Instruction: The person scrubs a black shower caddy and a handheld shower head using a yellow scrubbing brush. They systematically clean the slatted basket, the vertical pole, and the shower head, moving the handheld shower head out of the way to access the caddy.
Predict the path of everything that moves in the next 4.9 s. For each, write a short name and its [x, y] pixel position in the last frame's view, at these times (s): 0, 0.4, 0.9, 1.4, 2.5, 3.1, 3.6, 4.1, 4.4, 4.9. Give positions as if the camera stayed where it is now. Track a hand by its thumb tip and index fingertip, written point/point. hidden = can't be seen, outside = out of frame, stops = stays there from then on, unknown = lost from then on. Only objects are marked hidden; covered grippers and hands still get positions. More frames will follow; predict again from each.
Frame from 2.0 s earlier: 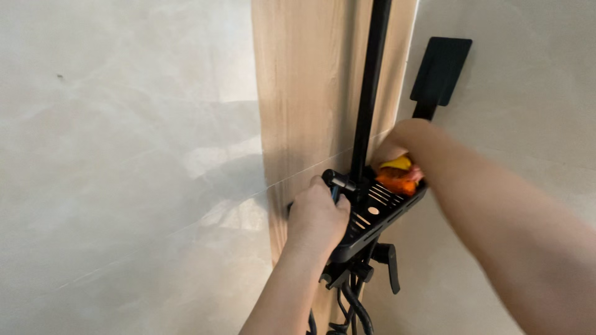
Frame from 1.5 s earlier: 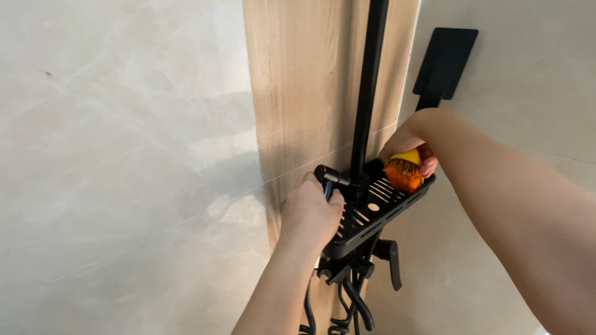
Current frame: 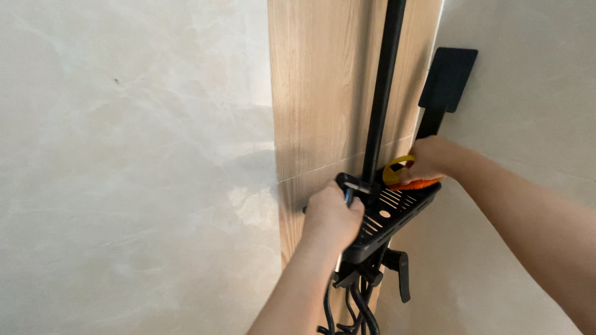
yellow scrubbing brush with orange bristles: [406, 175] [416, 176] [419, 180] [415, 181] [396, 195] [393, 199] [386, 207] [360, 218] [374, 210] [355, 209]
black handheld sprayer with coiled hose: [349, 191] [351, 192] [349, 193] [346, 195] [343, 197] [343, 198] [330, 199] [321, 212] [316, 214] [299, 217]
left hand: [359, 200]/[347, 201] [360, 202]/[345, 200] [357, 201]/[343, 201] [354, 201]/[342, 203] [352, 204]/[339, 201] [350, 203]/[338, 201] [343, 200]/[337, 192] [333, 213]/[323, 203] [329, 218]/[322, 210] [315, 218]/[307, 215]
right hand: [402, 181]/[420, 172] [407, 179]/[425, 174] [407, 179]/[423, 185] [405, 183]/[421, 181] [385, 194]/[389, 183] [408, 204]/[391, 193] [400, 206]/[370, 201] [367, 231]/[352, 211] [372, 219]/[365, 199] [347, 219]/[348, 199]

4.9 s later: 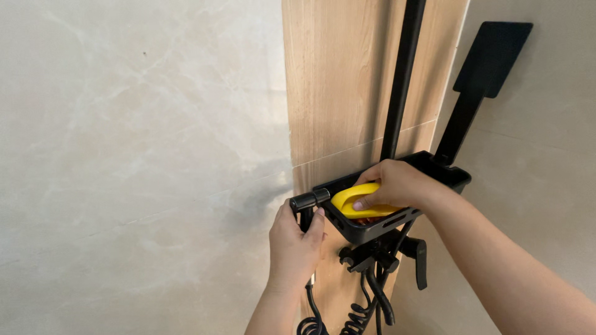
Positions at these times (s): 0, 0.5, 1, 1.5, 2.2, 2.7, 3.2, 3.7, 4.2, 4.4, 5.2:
yellow scrubbing brush with orange bristles: [363, 202] [375, 201] [367, 202] [374, 199] [366, 188] [371, 188] [372, 184] [380, 180] [441, 175] [418, 238] [376, 253]
black handheld sprayer with coiled hose: [306, 208] [291, 211] [291, 210] [286, 216] [270, 220] [264, 222] [261, 224] [262, 224] [265, 230] [267, 230] [281, 238]
left hand: [322, 210]/[315, 207] [307, 212]/[301, 210] [305, 213]/[298, 211] [299, 220]/[290, 215] [287, 223]/[281, 218] [279, 225]/[274, 223] [276, 227]/[272, 224] [276, 227]/[270, 221] [281, 234]/[275, 234] [284, 235]/[277, 235] [299, 242]/[292, 240]
right hand: [355, 212]/[357, 192] [359, 208]/[359, 193] [356, 217]/[349, 196] [368, 216]/[357, 193] [354, 201]/[355, 174] [353, 199]/[355, 177] [356, 194]/[357, 174] [367, 190]/[370, 166] [423, 174]/[457, 161] [409, 232]/[432, 222] [379, 242]/[397, 234]

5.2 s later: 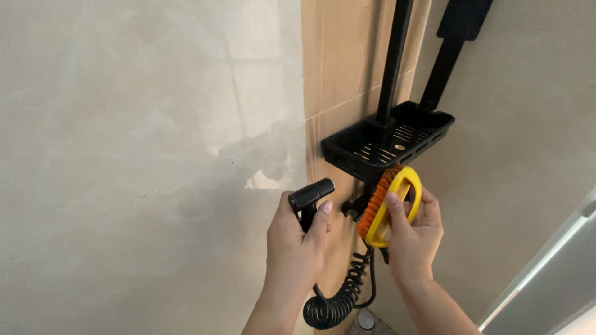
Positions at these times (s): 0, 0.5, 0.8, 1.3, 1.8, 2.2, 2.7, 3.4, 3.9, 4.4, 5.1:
yellow scrubbing brush with orange bristles: [389, 207] [382, 203] [390, 197] [402, 190] [412, 183] [429, 169] [429, 166] [420, 173] [429, 167] [434, 167] [420, 177]
black handheld sprayer with coiled hose: [308, 204] [318, 203] [323, 204] [352, 195] [373, 179] [377, 180] [383, 180] [382, 179] [381, 182] stops
left hand: [329, 203]/[318, 205] [339, 204]/[329, 206] [344, 205]/[334, 204] [372, 195]/[359, 197] [390, 178]/[367, 163] [391, 179]/[375, 173] [395, 181]/[376, 169] [393, 179]/[369, 165] [391, 182]/[370, 170] [392, 185]/[368, 169] [391, 188]/[366, 170]
right hand: [392, 195]/[405, 186] [391, 190]/[400, 188] [401, 182]/[409, 181] [411, 177]/[417, 175] [418, 170]/[427, 168] [433, 153]/[440, 153] [435, 151]/[441, 152] [418, 164]/[432, 160] [426, 156]/[442, 156] [433, 153]/[446, 154] [415, 173]/[431, 169]

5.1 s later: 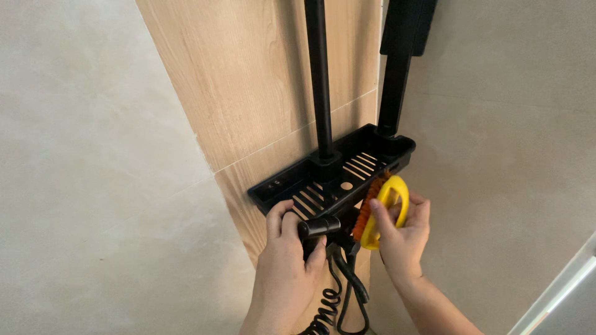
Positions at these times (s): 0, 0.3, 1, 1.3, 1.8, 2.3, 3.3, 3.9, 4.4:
yellow scrubbing brush with orange bristles: [382, 210] [409, 186] [411, 187] [402, 196] [424, 183] [433, 162] [424, 157] [447, 178] [448, 176]
black handheld sprayer with coiled hose: [314, 235] [313, 237] [314, 239] [314, 238] [316, 243] [314, 244] [308, 240] [352, 135] [336, 155]
left hand: [322, 239]/[299, 214] [322, 241]/[300, 217] [325, 240]/[301, 214] [323, 242]/[302, 212] [322, 248]/[303, 218] [327, 245]/[307, 218] [321, 241]/[309, 218] [368, 139]/[337, 145] [344, 138]/[347, 151]
right hand: [374, 206]/[395, 199] [408, 166]/[425, 172] [410, 167]/[425, 170] [399, 180]/[416, 180] [414, 165]/[432, 155] [407, 159]/[416, 140] [398, 153]/[412, 136] [421, 159]/[439, 147] [433, 148]/[447, 153]

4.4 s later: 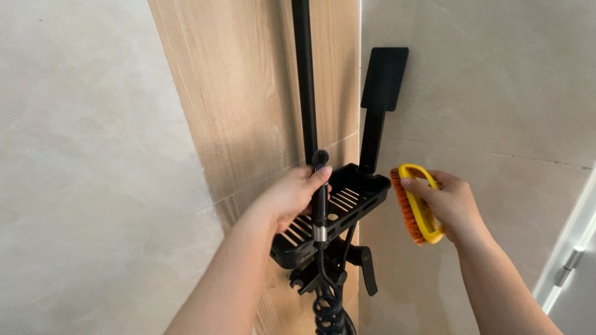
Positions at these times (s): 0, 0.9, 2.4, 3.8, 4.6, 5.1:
yellow scrubbing brush with orange bristles: [418, 204] [420, 212] [359, 227] [326, 233] [343, 229] [350, 212]
black handheld sprayer with coiled hose: [320, 184] [313, 177] [251, 240] [256, 242] [282, 249] [304, 249]
left hand: [327, 169]/[331, 181] [304, 159]/[324, 178] [236, 219]/[264, 238] [273, 248]/[266, 233] [302, 253]/[288, 237] [304, 256]/[299, 236]
right hand: [403, 179]/[417, 184] [412, 187]/[425, 186] [342, 220]/[366, 205] [312, 248]/[335, 219] [328, 240]/[353, 214] [336, 215]/[361, 197]

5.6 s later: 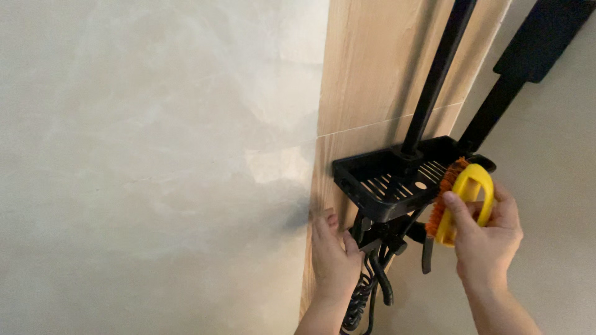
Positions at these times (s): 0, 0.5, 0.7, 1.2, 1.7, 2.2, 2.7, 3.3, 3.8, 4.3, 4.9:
yellow scrubbing brush with orange bristles: [460, 202] [458, 208] [416, 215] [423, 210] [435, 199] [380, 198] [332, 180] [340, 162] [367, 162] [379, 158] [371, 179]
left hand: [348, 232]/[334, 212] [374, 218]/[367, 187] [384, 227]/[375, 193] [378, 237]/[372, 204] [370, 221]/[369, 202] [365, 227]/[333, 198] [344, 236]/[340, 196] [342, 234]/[330, 197] [334, 234]/[318, 196] stops
right hand: [449, 201]/[478, 185] [443, 204]/[476, 187] [395, 230]/[433, 196] [402, 222]/[435, 197] [418, 213]/[443, 185] [372, 223]/[364, 183] [351, 202]/[330, 174] [363, 177]/[328, 161] [385, 176]/[355, 158] [397, 170]/[365, 155] [360, 208]/[341, 190]

